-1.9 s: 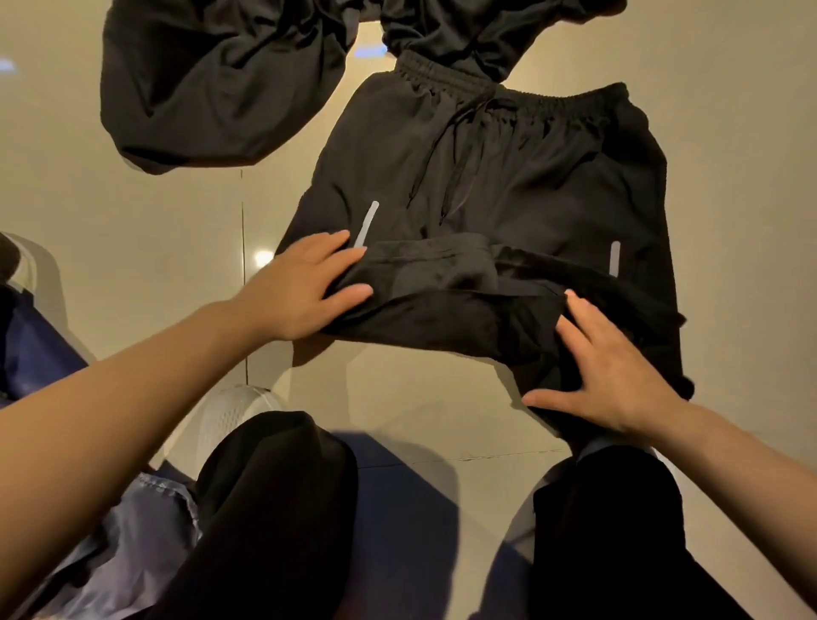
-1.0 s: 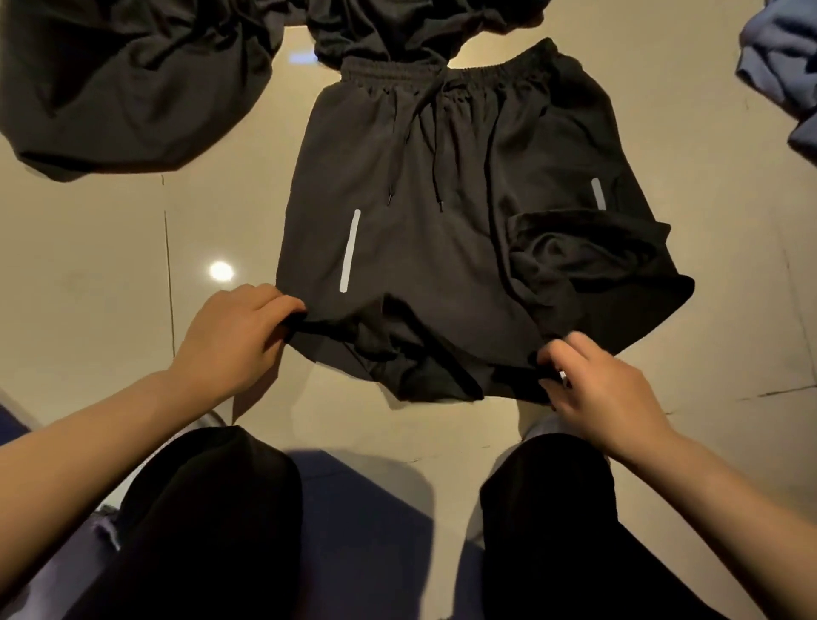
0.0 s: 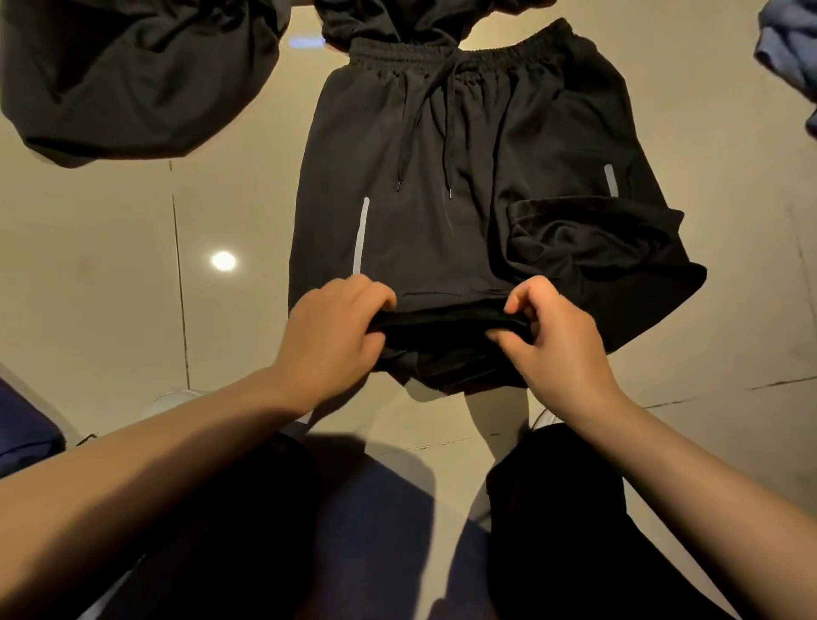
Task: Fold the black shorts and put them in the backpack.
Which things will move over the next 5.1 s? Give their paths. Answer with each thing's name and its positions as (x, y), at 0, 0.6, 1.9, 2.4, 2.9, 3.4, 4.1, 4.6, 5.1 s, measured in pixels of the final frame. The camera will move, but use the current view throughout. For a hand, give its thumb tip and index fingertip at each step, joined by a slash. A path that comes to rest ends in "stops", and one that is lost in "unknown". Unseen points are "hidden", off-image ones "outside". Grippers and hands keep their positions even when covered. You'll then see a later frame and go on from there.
black shorts: (472, 211) (480, 218) (447, 225) (446, 216) (441, 221) (441, 224) (442, 220) (433, 229) (434, 236)
left hand: (372, 331)/(386, 308) (365, 399)/(360, 334) (238, 359)/(256, 295) (457, 327)/(467, 307) (391, 395)/(425, 361) (415, 340)/(391, 321) (424, 328)/(460, 292) (436, 377)/(426, 338) (421, 405)/(439, 367)
right hand: (500, 328)/(508, 310) (572, 390)/(559, 354) (452, 362)/(463, 358) (481, 349)/(478, 322) (577, 327)/(579, 301) (599, 293)/(604, 277) (625, 316)/(616, 307) (598, 337)/(612, 327) (681, 350)/(677, 353)

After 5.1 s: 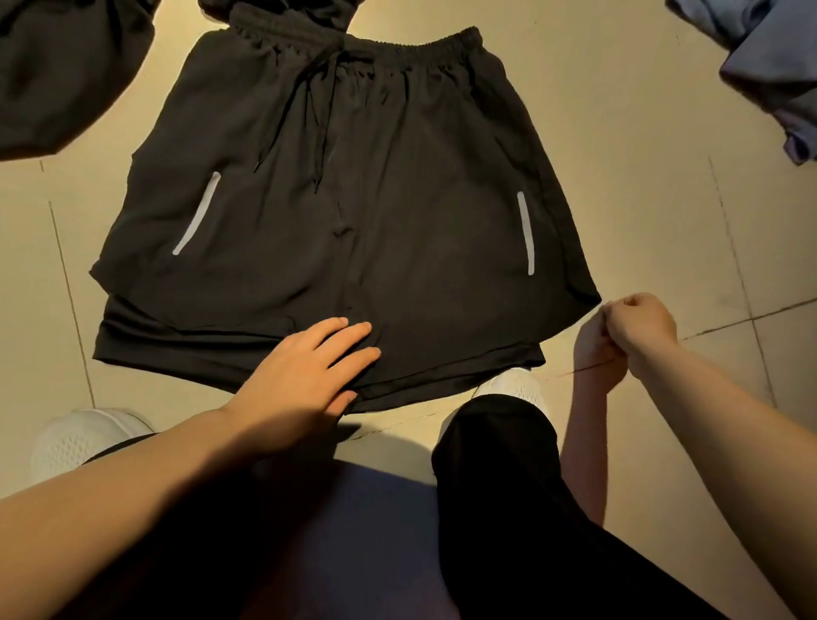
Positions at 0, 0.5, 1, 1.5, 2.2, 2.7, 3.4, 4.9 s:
black shorts: (351, 217) (351, 214) (360, 218) (363, 225) (398, 221) (395, 204) (316, 214) (358, 228)
left hand: (349, 395)/(368, 353) (364, 385)/(363, 293) (354, 387)/(368, 330) (351, 277)/(351, 237) (242, 51)/(230, 23) (249, 14)/(235, 26) (171, 92)/(127, 4) (301, 373)/(291, 371)
right hand: (611, 310)/(609, 313) (596, 254)/(597, 263) (593, 249)/(603, 217) (491, 204)/(512, 139) (482, 37)/outside (507, 11)/(514, 23) (463, 244)/(477, 193) (472, 339)/(475, 309)

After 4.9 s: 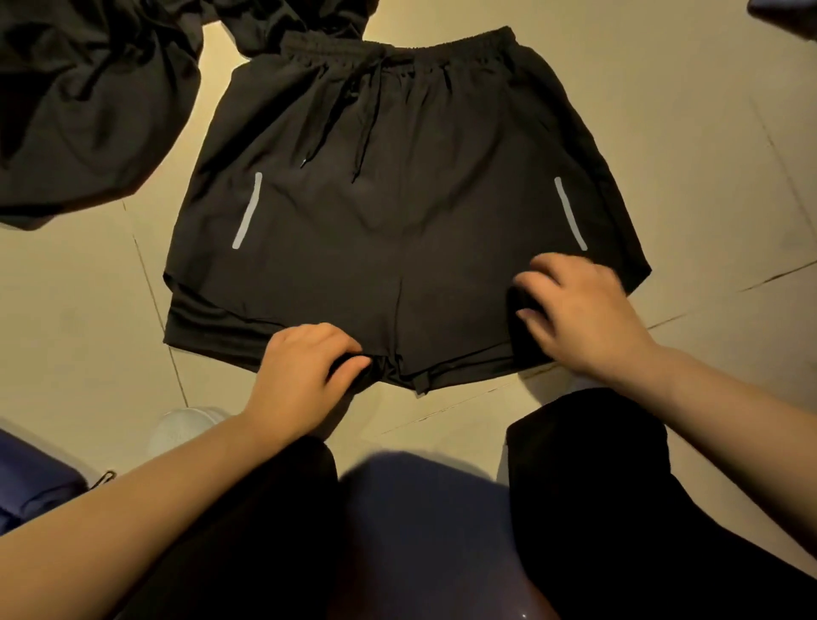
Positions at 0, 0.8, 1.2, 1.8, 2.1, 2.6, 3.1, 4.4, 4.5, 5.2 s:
black shorts: (402, 217) (411, 216) (408, 233) (417, 231) (400, 238) (400, 194) (402, 185) (400, 210) (397, 207) (396, 214)
left hand: (365, 359)/(355, 360) (191, 276)/(189, 269) (175, 295)/(165, 255) (225, 327)/(185, 287) (212, 329)/(167, 293) (184, 283)/(158, 256) (188, 242)/(153, 212) (429, 373)/(453, 327) (417, 371)/(445, 330) (409, 350)/(423, 311)
right hand: (524, 310)/(523, 281) (401, 380)/(371, 365) (451, 396)/(420, 385) (389, 254)/(393, 201) (358, 188)/(378, 157) (342, 90)/(361, 56) (394, 362)/(380, 328) (603, 262)/(603, 238) (609, 260)/(611, 238) (599, 269)/(598, 243)

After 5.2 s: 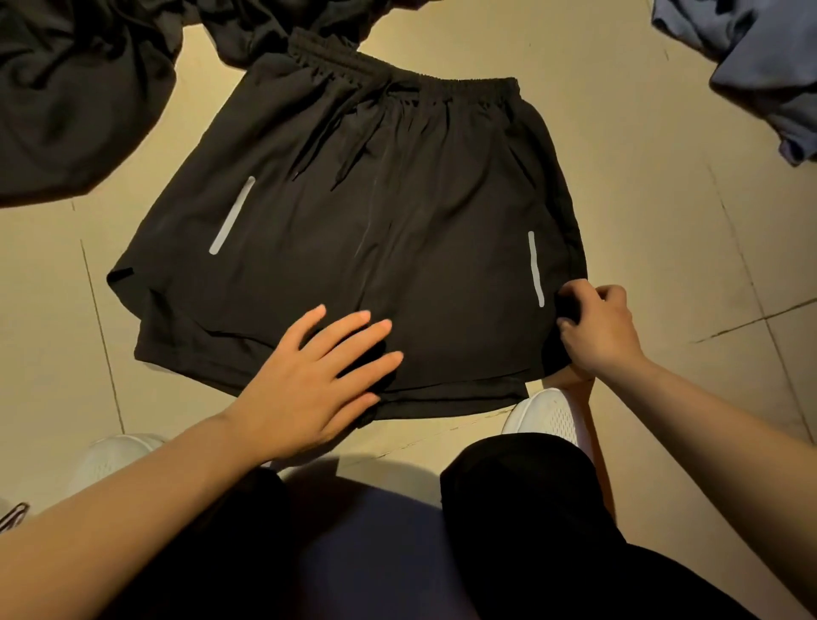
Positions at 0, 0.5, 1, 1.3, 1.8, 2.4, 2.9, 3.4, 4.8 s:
black shorts: (370, 243) (363, 268) (375, 269) (362, 273) (425, 228) (475, 271) (464, 240) (387, 243) (407, 261)
left hand: (372, 386)/(390, 346) (254, 268)/(226, 226) (178, 295)/(165, 279) (180, 311)/(179, 285) (437, 295)/(452, 265) (411, 303)/(377, 252) (404, 285)/(361, 218) (279, 271)/(257, 199) (279, 431)/(302, 384)
right hand: (564, 313)/(565, 288) (498, 296)/(496, 261) (233, 147)/(226, 84) (203, 135)/(248, 122) (408, 76)/(424, 34) (577, 304)/(591, 257) (560, 291)/(569, 251) (464, 321)/(486, 273) (441, 423)/(428, 369)

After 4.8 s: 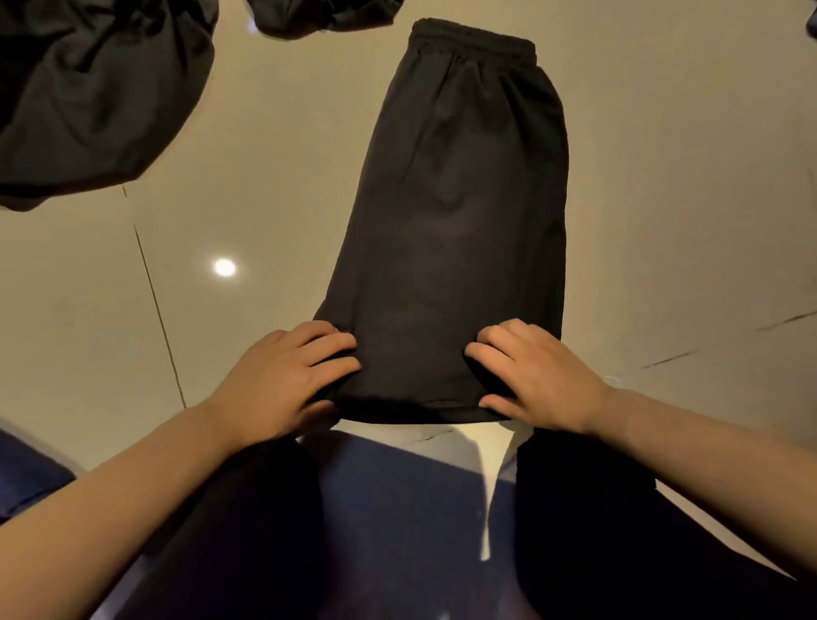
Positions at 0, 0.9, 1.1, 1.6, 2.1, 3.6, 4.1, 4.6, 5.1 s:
black shorts: (453, 243) (453, 263) (478, 182) (453, 181) (442, 179) (384, 247) (397, 246) (423, 249) (478, 244)
left hand: (329, 413)/(349, 368) (363, 340)/(353, 320) (367, 125)/(367, 103) (387, 302)/(396, 264) (365, 275)/(377, 254) (292, 252)/(261, 204) (385, 376)/(443, 336) (394, 318)/(369, 249) (436, 322)/(404, 224)
right hand: (487, 409)/(475, 354) (527, 339)/(512, 341) (535, 155)/(525, 151) (505, 251)/(503, 238) (484, 305)/(492, 252) (399, 349)/(390, 271) (539, 187)/(505, 219) (470, 198)/(499, 201) (427, 301)/(429, 233)

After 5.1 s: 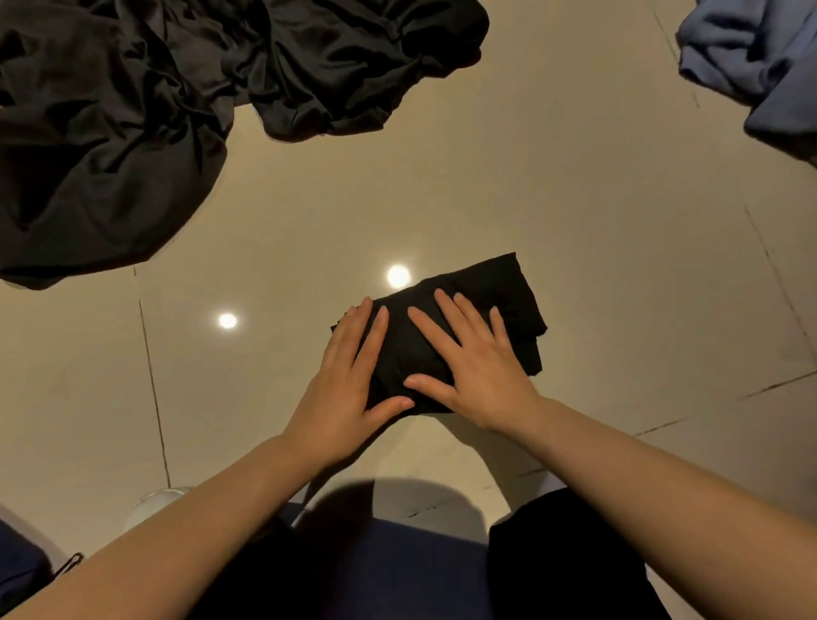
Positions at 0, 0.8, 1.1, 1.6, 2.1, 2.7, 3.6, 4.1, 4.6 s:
black shorts: (447, 332) (686, 307) (677, 306) stops
blue backpack with black straps: (20, 562) (20, 562) (20, 562) (20, 562) outside hidden (368, 442) (280, 262) (185, 151)
left hand: (417, 397)/(385, 305) (438, 420)/(415, 320) (366, 388)/(355, 314) (52, 488)/(29, 435) outside outside (330, 436)/(277, 300) (223, 349)/(158, 277) (154, 229)/(94, 186)
right hand: (408, 376)/(412, 310) (640, 308)/(694, 268) (478, 341)/(475, 290) (108, 445)/(90, 393) outside outside (538, 438)/(517, 344) (422, 285)/(413, 210) (358, 215)/(378, 160)

